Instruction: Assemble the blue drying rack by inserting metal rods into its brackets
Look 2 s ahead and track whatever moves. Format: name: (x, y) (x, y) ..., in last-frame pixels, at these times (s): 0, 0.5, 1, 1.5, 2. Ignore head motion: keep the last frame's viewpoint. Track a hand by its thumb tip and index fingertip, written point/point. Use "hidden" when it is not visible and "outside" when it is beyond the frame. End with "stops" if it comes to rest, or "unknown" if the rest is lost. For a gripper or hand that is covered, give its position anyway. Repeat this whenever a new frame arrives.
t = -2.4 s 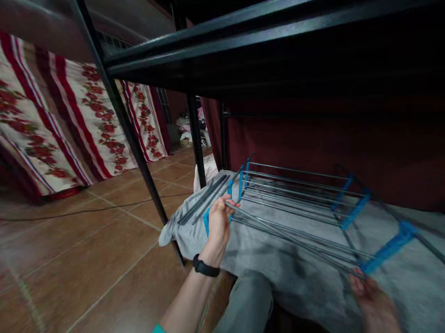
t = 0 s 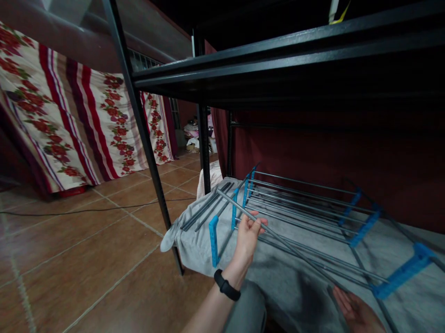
gray metal rod: (270, 232) (266, 211) (283, 203) (299, 236) (293, 251)
left hand: (262, 218)/(257, 214) (288, 234)/(283, 227) (280, 232)/(278, 223) (283, 246)/(281, 243) (272, 249)/(273, 247)
right hand: (347, 294)/(348, 281) (311, 276)/(310, 274) (310, 263)/(309, 261) (342, 249)/(339, 247) (380, 264)/(387, 267)

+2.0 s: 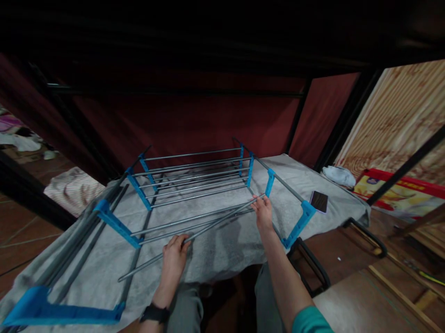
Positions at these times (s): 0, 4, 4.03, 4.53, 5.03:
gray metal rod: (207, 228) (178, 242) (179, 241) (193, 231) (153, 241)
left hand: (189, 241)/(190, 238) (70, 257)/(75, 250) (69, 256)/(75, 249) (87, 250)/(98, 238) (137, 235)/(136, 229)

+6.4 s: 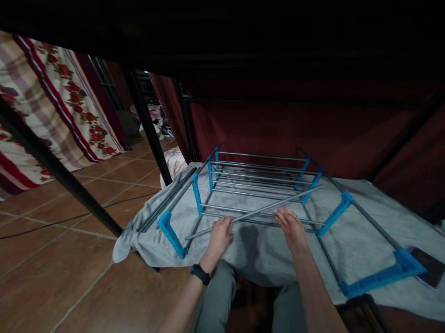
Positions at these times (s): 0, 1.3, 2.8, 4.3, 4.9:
gray metal rod: (254, 213) (262, 222) (255, 216) (250, 216) (256, 218)
left hand: (227, 228)/(235, 220) (212, 224)/(211, 220) (198, 217)/(195, 216) (197, 194)/(202, 191) (201, 195)/(204, 193)
right hand: (285, 214)/(285, 209) (319, 230)/(321, 231) (314, 212)/(313, 212) unknown

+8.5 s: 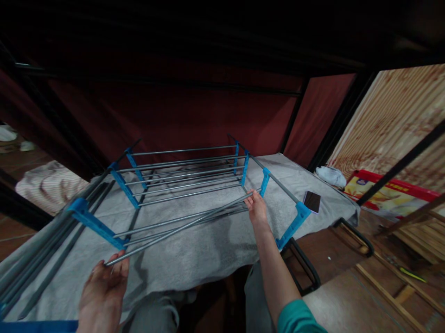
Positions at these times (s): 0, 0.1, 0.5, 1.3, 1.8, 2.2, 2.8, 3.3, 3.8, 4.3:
gray metal rod: (202, 219) (201, 220) (184, 228) (201, 221) (208, 224) (206, 228) (206, 231) (206, 230) (194, 231) (194, 228)
right hand: (254, 191)/(253, 191) (254, 190)/(252, 192) (238, 201)/(240, 199) (224, 212)/(230, 216) (229, 215)/(231, 216) (234, 222)/(233, 220) (233, 225)/(232, 221) (235, 223)/(235, 220) (231, 217)/(233, 217) (239, 207)/(240, 207)

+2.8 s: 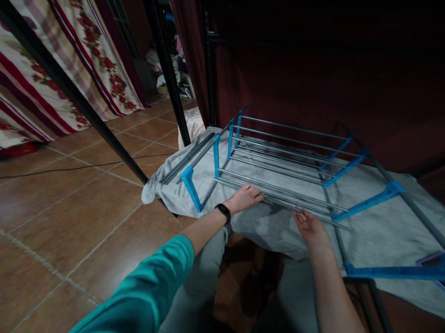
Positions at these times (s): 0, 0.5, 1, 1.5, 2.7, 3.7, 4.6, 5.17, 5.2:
gray metal rod: (277, 201) (277, 201) (268, 195) (270, 192) (275, 185) (281, 178) (284, 172) (285, 177) (285, 177)
left hand: (256, 199)/(263, 197) (258, 199)/(265, 196) (252, 193)/(259, 194) (256, 192)/(256, 191) (262, 189)/(262, 185) (264, 176)/(268, 173) (267, 170)/(268, 169) (263, 174)/(268, 172) (262, 174)/(268, 172)
right hand: (302, 212)/(304, 209) (305, 212)/(307, 209) (308, 205)/(310, 206) (324, 201)/(323, 202) (334, 193)/(331, 192) (318, 187)/(314, 188) (314, 184)/(312, 186) (311, 185)/(310, 188) (310, 185)/(309, 188)

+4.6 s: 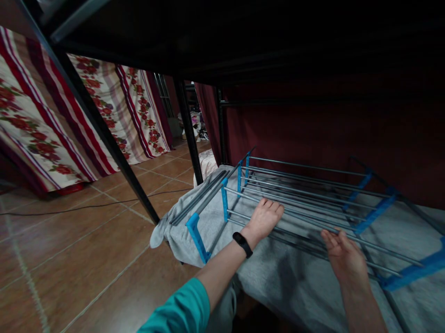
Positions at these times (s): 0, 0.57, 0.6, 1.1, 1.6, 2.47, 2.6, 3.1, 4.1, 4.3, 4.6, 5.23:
left hand: (279, 215)/(281, 213) (275, 218)/(281, 215) (275, 219)/(281, 215) (262, 217)/(267, 209) (234, 198)/(233, 202) (234, 201)/(233, 205) (229, 204)/(227, 206) (229, 202)/(226, 198) (251, 211)/(251, 203) (260, 213)/(265, 206) stops
right hand: (340, 233)/(339, 236) (336, 233)/(336, 237) (335, 233)/(336, 238) (335, 234)/(335, 238) (336, 235)/(336, 239) (333, 237)/(334, 239) (326, 237)/(326, 233) (312, 229)/(313, 233) (315, 224)/(311, 227) (316, 223)/(309, 222) (329, 227)/(320, 231) (407, 260)/(431, 259)

